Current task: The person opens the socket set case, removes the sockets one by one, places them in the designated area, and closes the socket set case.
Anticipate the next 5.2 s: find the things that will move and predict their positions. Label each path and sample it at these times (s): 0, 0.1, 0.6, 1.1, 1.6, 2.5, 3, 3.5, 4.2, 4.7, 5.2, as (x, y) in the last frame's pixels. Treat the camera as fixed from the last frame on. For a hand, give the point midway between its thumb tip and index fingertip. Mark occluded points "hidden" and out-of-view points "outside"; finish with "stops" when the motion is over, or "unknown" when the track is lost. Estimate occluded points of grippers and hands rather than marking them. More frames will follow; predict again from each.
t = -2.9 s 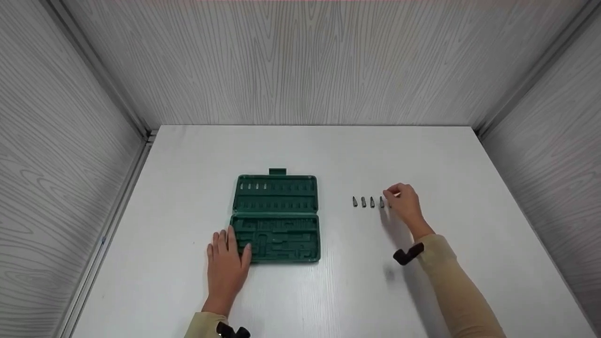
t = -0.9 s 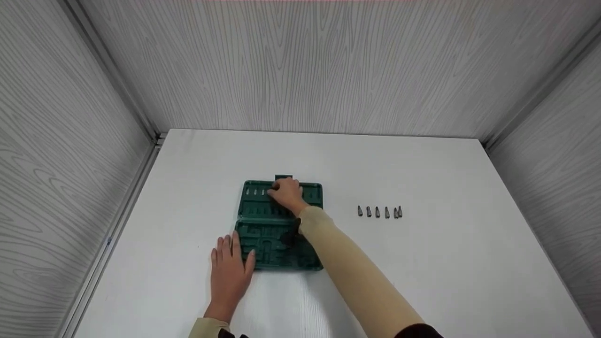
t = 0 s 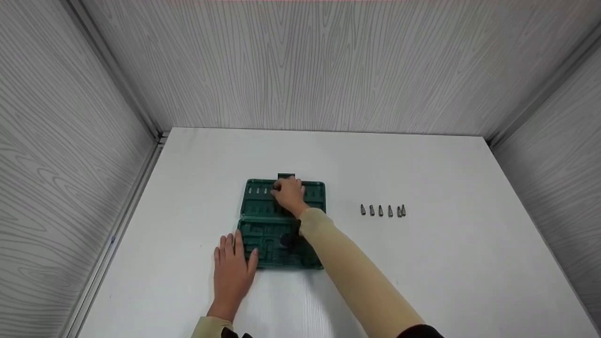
small metal bit socket: (273, 190) (272, 190) (275, 184) (294, 188) (320, 204) (382, 216) (417, 215) (417, 212) (412, 212) stops
right hand: (269, 184) (269, 184) (272, 178) (290, 184) (314, 199) (375, 213) (409, 213) (412, 211) (409, 208) stops

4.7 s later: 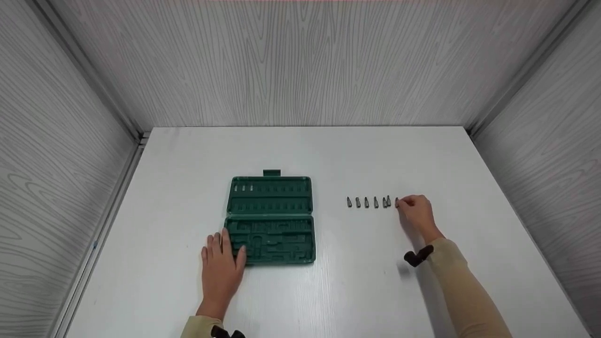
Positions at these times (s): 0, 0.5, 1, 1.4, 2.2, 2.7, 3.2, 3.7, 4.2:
right hand: (394, 198) (392, 196) (367, 195) (338, 196) (281, 196) (257, 188) (248, 181) stops

